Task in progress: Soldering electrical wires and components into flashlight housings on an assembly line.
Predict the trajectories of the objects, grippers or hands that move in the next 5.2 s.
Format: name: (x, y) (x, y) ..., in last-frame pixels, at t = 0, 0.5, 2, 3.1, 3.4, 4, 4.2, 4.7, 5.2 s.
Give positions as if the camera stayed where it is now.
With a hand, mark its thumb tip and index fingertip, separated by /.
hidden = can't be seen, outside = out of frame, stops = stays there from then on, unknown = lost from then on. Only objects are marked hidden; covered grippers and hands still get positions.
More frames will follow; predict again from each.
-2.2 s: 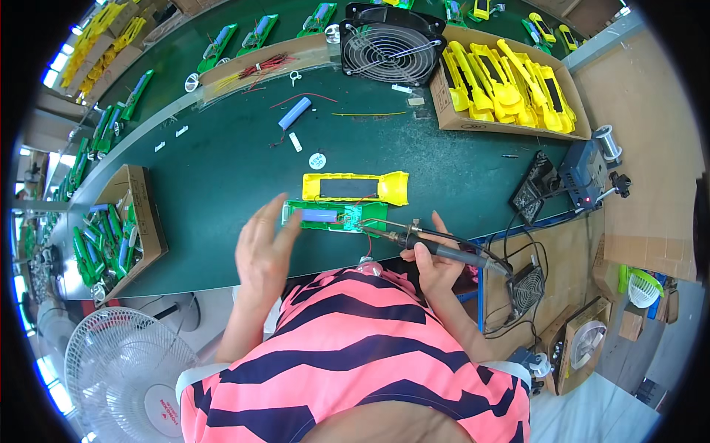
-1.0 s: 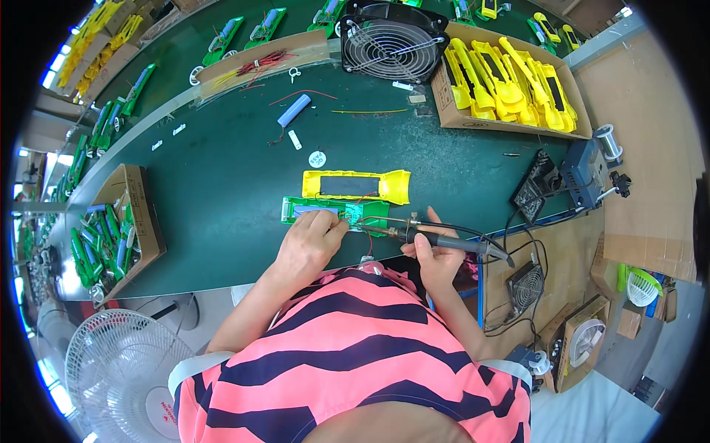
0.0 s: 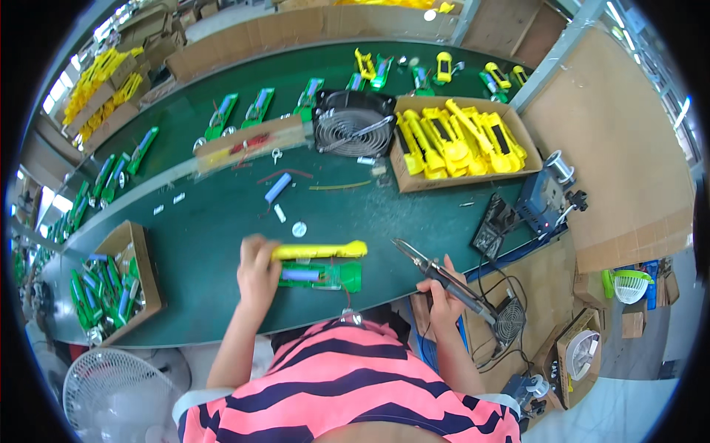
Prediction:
soldering iron: (447, 281) (502, 200) (529, 199) (372, 269) (362, 266) (368, 267) (374, 276) (380, 278) (381, 277)
yellow flashlight housing half: (316, 251) (304, 171) (295, 98) stops
green flashlight housing half with battery: (319, 276) (316, 194) (305, 95) stops
yellow flashlight housing half: (501, 140) (501, 140) (496, 145) (332, 272) stops
green flashlight housing half with battery: (309, 97) (309, 97) (309, 298) stops
left hand: (272, 259)/(274, 246) (273, 204)/(259, 181) (318, 320)/(310, 279) (289, 267)/(289, 266) (289, 265)/(290, 265) (285, 266)/(289, 267) (284, 267)/(288, 267) (288, 265)/(293, 262) (288, 266)/(293, 262)
right hand: (431, 281)/(435, 272) (491, 200)/(494, 191) (501, 190)/(508, 165) (356, 270)/(354, 261) (345, 267)/(344, 262) (353, 268)/(353, 260) (365, 282)/(368, 270) (363, 293)/(366, 267) (364, 290)/(370, 264)

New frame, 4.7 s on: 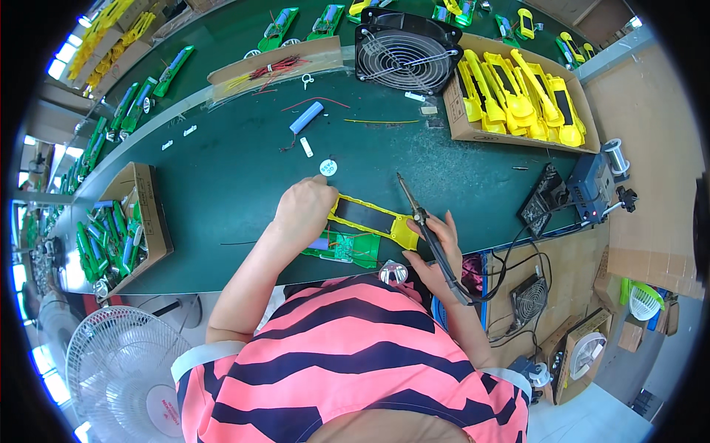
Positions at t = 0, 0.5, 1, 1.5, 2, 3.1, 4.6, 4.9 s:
soldering iron: (430, 238) (431, 237) (430, 235) (444, 240) (419, 220) (543, 255) (433, 237) (417, 229)
yellow flashlight housing half: (368, 218) (368, 217) (369, 216) (369, 218) (363, 215) (373, 213) (371, 217) (350, 218)
left hand: (318, 206)/(324, 203) (317, 207)/(324, 203) (317, 205)/(324, 197) (317, 204)/(324, 200) (319, 205)/(323, 201) (324, 202)/(331, 200) (359, 238)/(367, 228) (361, 230)/(365, 227)
right hand: (405, 253)/(417, 222) (408, 248)/(422, 219) (408, 247)/(427, 219) (422, 242)/(428, 232) (398, 218)/(397, 211) (540, 256)/(545, 250) (408, 251)/(412, 221) (392, 246)/(395, 212)

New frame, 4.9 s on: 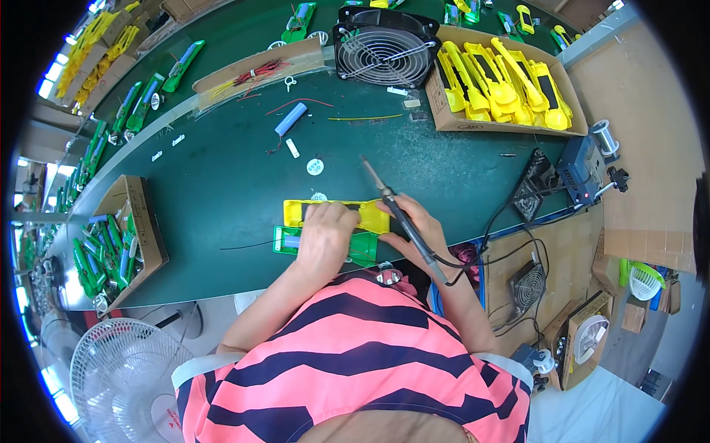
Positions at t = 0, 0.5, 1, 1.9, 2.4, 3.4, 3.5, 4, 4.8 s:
soldering iron: (405, 221) (437, 212) (427, 210) (377, 237) (390, 210) (426, 248) (425, 247) (437, 247) (441, 252)
yellow flashlight housing half: (337, 215) (334, 212) (333, 211) (333, 214) (337, 189) stops
green flashlight housing half with battery: (325, 244) (325, 244) (325, 244) (322, 244) (335, 223) stops
left hand: (348, 226)/(353, 223) (338, 216)/(339, 215) (340, 214)/(340, 215) (340, 219)/(339, 218) (334, 225)/(328, 211) (335, 234)/(333, 231) (335, 234)/(332, 231) (336, 234)/(333, 231) (291, 237)/(295, 222)
right hand: (382, 240)/(382, 205) (416, 217)/(417, 208) (406, 215)/(407, 206) (359, 270)/(374, 218) (374, 235)/(372, 194) (405, 248)/(409, 234) (404, 247)/(409, 234) (416, 247)/(421, 231) (419, 252)/(425, 236)

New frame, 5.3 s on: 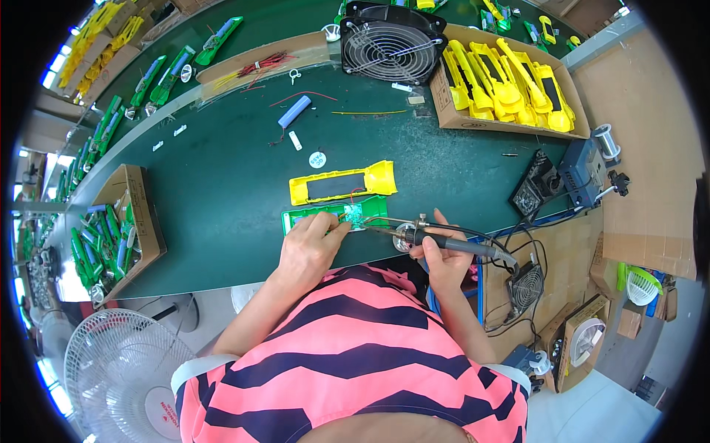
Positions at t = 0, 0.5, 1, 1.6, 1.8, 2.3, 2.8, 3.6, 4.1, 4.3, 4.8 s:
soldering iron: (442, 240) (438, 235) (449, 240) (487, 248) (529, 237) (594, 102) (552, 53) (578, 141) (402, 237) (409, 232) (396, 193)
yellow flashlight housing half: (342, 184) (342, 184) (342, 184) (343, 179) (343, 210) outside outside stops
green flashlight housing half with battery: (336, 216) (337, 214) (337, 218) (332, 221) (354, 223) outside (329, 6) stops
yellow flashlight housing half: (521, 69) (521, 69) (521, 69) (521, 69) (521, 69) (521, 69) (521, 67) (530, 102) (360, 203) stops
green flashlight housing half with battery: (330, 14) (330, 14) (330, 14) (330, 14) (330, 14) (330, 14) (330, 14) (307, 239) (321, 224) stops
left hand: (337, 237)/(345, 225) (336, 236)/(346, 225) (338, 239)/(344, 228) (277, 196)/(287, 176) (313, 238)/(295, 224) outside outside (348, 276)/(366, 229) (302, 206)/(306, 200) (303, 197)/(305, 196) (307, 193)/(311, 192)
right hand: (420, 240)/(427, 228) (417, 234)/(421, 222) (430, 238)/(433, 225) (467, 245)/(477, 232) (510, 227)/(518, 214) (580, 89)/(584, 81) (532, 57)/(545, 36) (543, 136)/(550, 111) (390, 242)/(390, 220) (390, 227)/(394, 210) (379, 192)/(377, 188)

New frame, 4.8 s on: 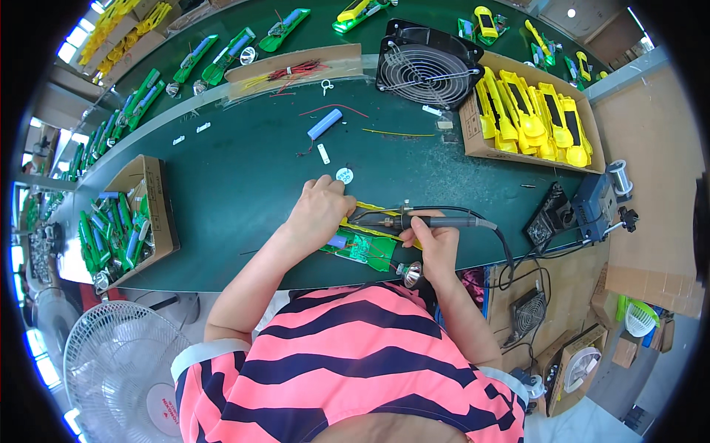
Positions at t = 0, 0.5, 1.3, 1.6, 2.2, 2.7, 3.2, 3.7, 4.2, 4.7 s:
soldering iron: (427, 221) (437, 224) (450, 240) (454, 242) (457, 246) (460, 217) (458, 219) (420, 241) (422, 223) (439, 245)
yellow flashlight housing half: (377, 219) (379, 219) (384, 222) (387, 221) (363, 212) (364, 211) (365, 211) (369, 210) (372, 197) (377, 194)
green flashlight housing half with battery: (353, 245) (353, 245) (353, 245) (353, 245) (353, 245) (353, 245) (353, 245) (355, 238) (367, 227) (370, 227)
left hand: (340, 212)/(344, 211) (340, 213)/(342, 214) (350, 212)/(354, 210) (380, 252)/(383, 249) (372, 219)/(374, 218) unknown
right hand: (412, 219)/(409, 215) (420, 224)/(418, 215) (426, 251)/(446, 224) (430, 250)/(448, 223) (429, 240)/(439, 224) (441, 220)/(442, 211) (441, 221)/(441, 213) (394, 265)/(416, 222) (399, 249)/(416, 203) (418, 251)/(430, 231)

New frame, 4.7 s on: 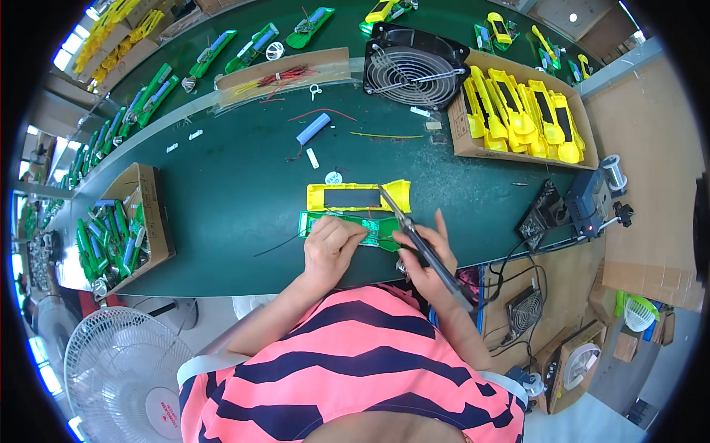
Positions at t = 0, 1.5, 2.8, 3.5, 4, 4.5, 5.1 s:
soldering iron: (422, 246) (457, 259) (454, 257) (450, 250) (472, 256) (499, 264) (551, 225)
yellow flashlight housing half: (357, 197) (357, 197) (357, 197) (357, 197) (357, 197) (352, 190) outside
green flashlight housing half with battery: (353, 229) (358, 231) (357, 229) (356, 229) (358, 230) (351, 228) outside
left hand: (361, 236)/(359, 234) (359, 234)/(358, 232) (353, 248)/(362, 240) (354, 247)/(363, 239) (358, 247)/(366, 240) (301, 193)/(309, 180) (242, 33)/(224, 13)
right hand: (401, 252)/(412, 232) (438, 256)/(445, 242) (434, 254)/(438, 243) (432, 248)/(434, 237) (454, 253)/(458, 240) (482, 257)/(491, 244) (535, 209)/(539, 203)

